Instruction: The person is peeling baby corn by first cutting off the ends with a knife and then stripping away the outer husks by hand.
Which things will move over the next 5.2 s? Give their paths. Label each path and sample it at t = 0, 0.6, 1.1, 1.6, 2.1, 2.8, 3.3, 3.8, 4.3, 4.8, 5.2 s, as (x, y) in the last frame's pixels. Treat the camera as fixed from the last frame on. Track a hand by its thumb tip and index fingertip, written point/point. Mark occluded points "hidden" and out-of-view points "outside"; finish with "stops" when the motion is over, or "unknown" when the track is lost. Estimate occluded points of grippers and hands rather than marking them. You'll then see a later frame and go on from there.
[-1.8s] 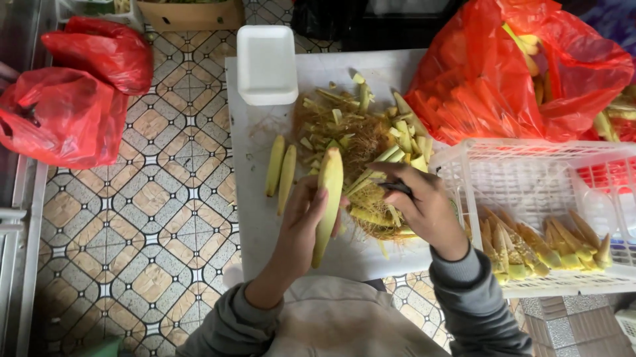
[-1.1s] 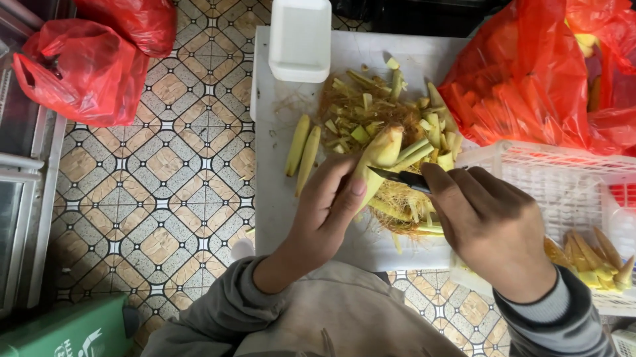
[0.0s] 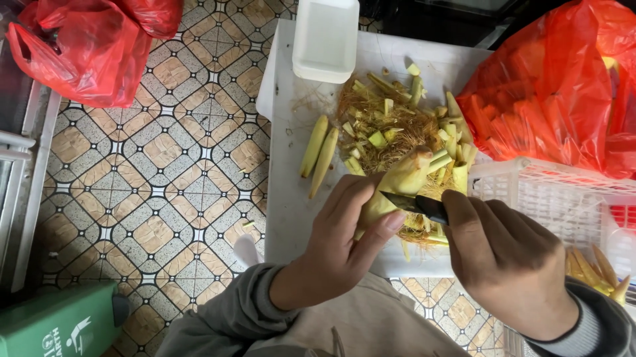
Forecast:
baby corn ear: (392, 192) (389, 197) (400, 221) (403, 229) (402, 231) (395, 242) (404, 243) (403, 227) (406, 247) stops
black-handled knife: (427, 207) (426, 212) (440, 240) (445, 250) (451, 245) (456, 252) (459, 257) (461, 245) (466, 259) (467, 268) (469, 265)
left hand: (393, 215)/(395, 183) (404, 227)/(394, 206) (400, 247)/(408, 225) (408, 264)/(421, 226) (397, 256)/(408, 256) (376, 245)/(391, 239) (386, 260)/(408, 235) (410, 271)/(392, 218) (392, 262)/(402, 234) (389, 249)/(423, 237) (411, 289)/(425, 239)
right hand: (448, 201)/(450, 197) (458, 205)/(452, 196) (462, 235)/(464, 223) (461, 259)/(467, 226) (468, 251)/(473, 224) (494, 235)/(476, 232) (490, 237)/(483, 230) (491, 226)/(488, 223) (499, 247)/(490, 234) (465, 333)/(489, 242) (458, 352)/(492, 238)

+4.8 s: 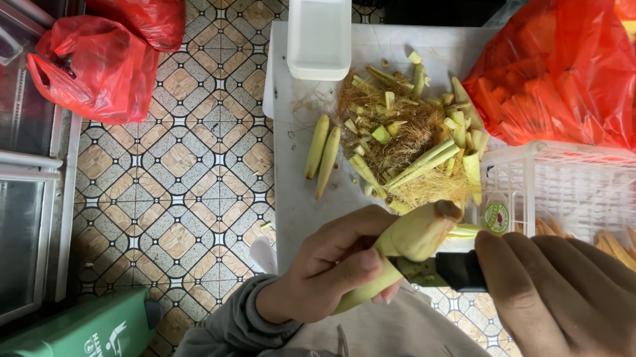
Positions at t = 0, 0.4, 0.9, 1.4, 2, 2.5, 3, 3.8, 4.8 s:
baby corn ear: (396, 253) (396, 251) (406, 253) (405, 268) (404, 237) (390, 157) (414, 155) (410, 146) (400, 147)
black-handled knife: (458, 271) (461, 268) (465, 279) (466, 287) (468, 218) (456, 191) (445, 181) (438, 180) (419, 179)
left hand: (372, 257)/(409, 241) (400, 295)/(412, 243) (392, 296)/(403, 235) (377, 296)/(404, 263) (393, 228)/(422, 226) (391, 147)/(388, 132) (414, 144)/(419, 122) (401, 151)/(404, 134) (392, 135)/(397, 121)
right hand: (456, 340)/(483, 241) outside/(486, 237) outside/(491, 245) (461, 344)/(488, 252) (475, 213)/(479, 211) (453, 194)/(443, 186) (441, 187)/(439, 192) (436, 186)/(433, 194) (419, 185)/(420, 203)

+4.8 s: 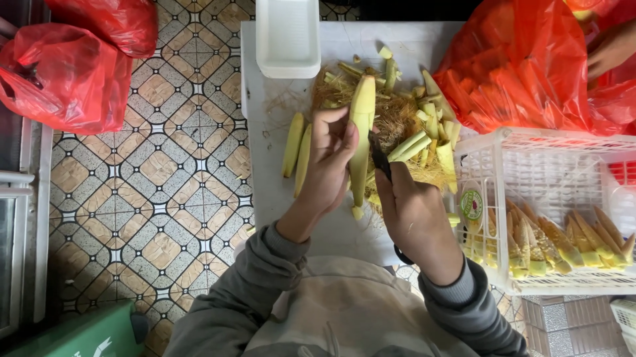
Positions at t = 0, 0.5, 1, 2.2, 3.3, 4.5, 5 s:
baby corn ear: (361, 137) (348, 120) (347, 115) (379, 157) (361, 153) (427, 115) (396, 91)
black-handled knife: (383, 169) (373, 182) (370, 191) (340, 227) stops
pale green corn husk: hidden hidden hidden hidden (385, 187) (339, 177) (339, 177)
left hand: (352, 125)/(356, 112) (335, 113)/(338, 95) (332, 112)/(331, 93) (359, 165)/(369, 150) (355, 145)/(357, 135) (438, 135)/(434, 122) (401, 79)/(426, 82)
right hand: (383, 175)/(386, 192) (373, 193)/(380, 207) (370, 202)/(380, 213) (365, 174)/(376, 160) (401, 164)/(401, 162) (386, 150)/(395, 130) (389, 152)/(386, 163)

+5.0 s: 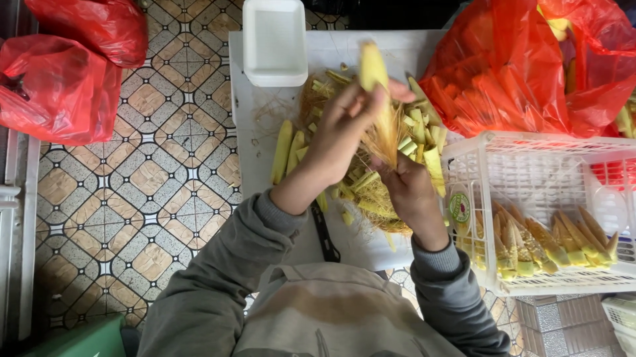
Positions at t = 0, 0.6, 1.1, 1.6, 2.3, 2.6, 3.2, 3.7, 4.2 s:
baby corn ear: (379, 99) (400, 115) (367, 95) (364, 97) (370, 103) (362, 97) (357, 94) (388, 126) (410, 145)
left hand: (380, 89)/(406, 91) (402, 120)/(419, 69) (354, 84)/(403, 88) (356, 90)/(401, 89) (360, 94)/(406, 94) (349, 86)/(401, 89) (344, 84)/(395, 84) (377, 126)/(424, 135) (407, 151)/(452, 147)
right hand: (375, 158)/(372, 170) (396, 161)/(389, 167) (387, 190)/(392, 200) (382, 184)/(377, 190) (394, 182)/(392, 190) (405, 181)/(395, 182) (402, 181)/(400, 183) (394, 203)/(393, 202) (403, 189)/(410, 194)

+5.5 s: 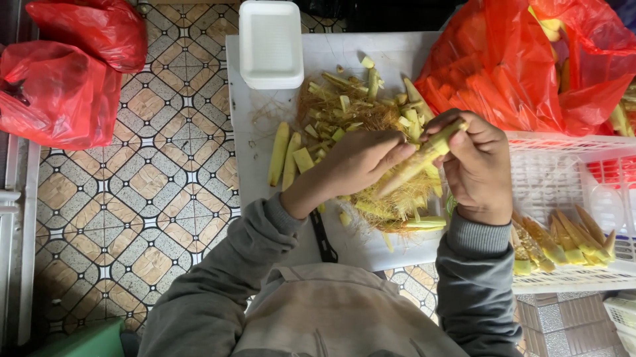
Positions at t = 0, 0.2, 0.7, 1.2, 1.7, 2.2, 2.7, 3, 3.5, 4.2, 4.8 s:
baby corn ear: (424, 157) (429, 155) (423, 151) (420, 162) (432, 145) (450, 143) (450, 146) (451, 146) (445, 145) (439, 150) (429, 147)
left hand: (407, 152)/(404, 156) (386, 133)/(386, 133) (423, 150)/(419, 148) (397, 137)/(395, 141) (396, 172)/(389, 153) (396, 178)/(377, 129) (390, 171)/(381, 139) (381, 169)/(382, 162) (400, 166)/(391, 153) (410, 158)/(409, 148) (395, 152)/(400, 126)
right hand: (456, 128)/(437, 131) (470, 125)/(449, 128) (434, 127)/(451, 135) (435, 138)/(454, 146) (477, 121)/(487, 126) (502, 121)/(500, 139) (503, 124)/(504, 141) (507, 124)/(507, 137) (486, 122)/(494, 134) (465, 123)/(479, 153) (466, 118)/(472, 141)

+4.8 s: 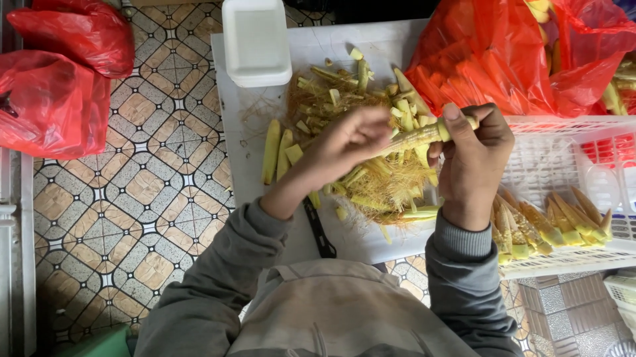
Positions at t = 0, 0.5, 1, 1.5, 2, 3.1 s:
baby corn ear: (419, 137) (411, 122) (390, 118) (397, 112) (417, 127) (417, 148)
left hand: (385, 144)/(389, 117) (383, 143)/(382, 130) (366, 138)/(361, 127) (376, 145)/(381, 141) (381, 162)/(390, 161) (400, 156)/(406, 138)
right hand: (455, 105)/(463, 129) (387, 143)/(393, 157) (473, 128)/(457, 144) (422, 134)/(413, 140) (447, 125)/(480, 127) (436, 139)/(444, 120)

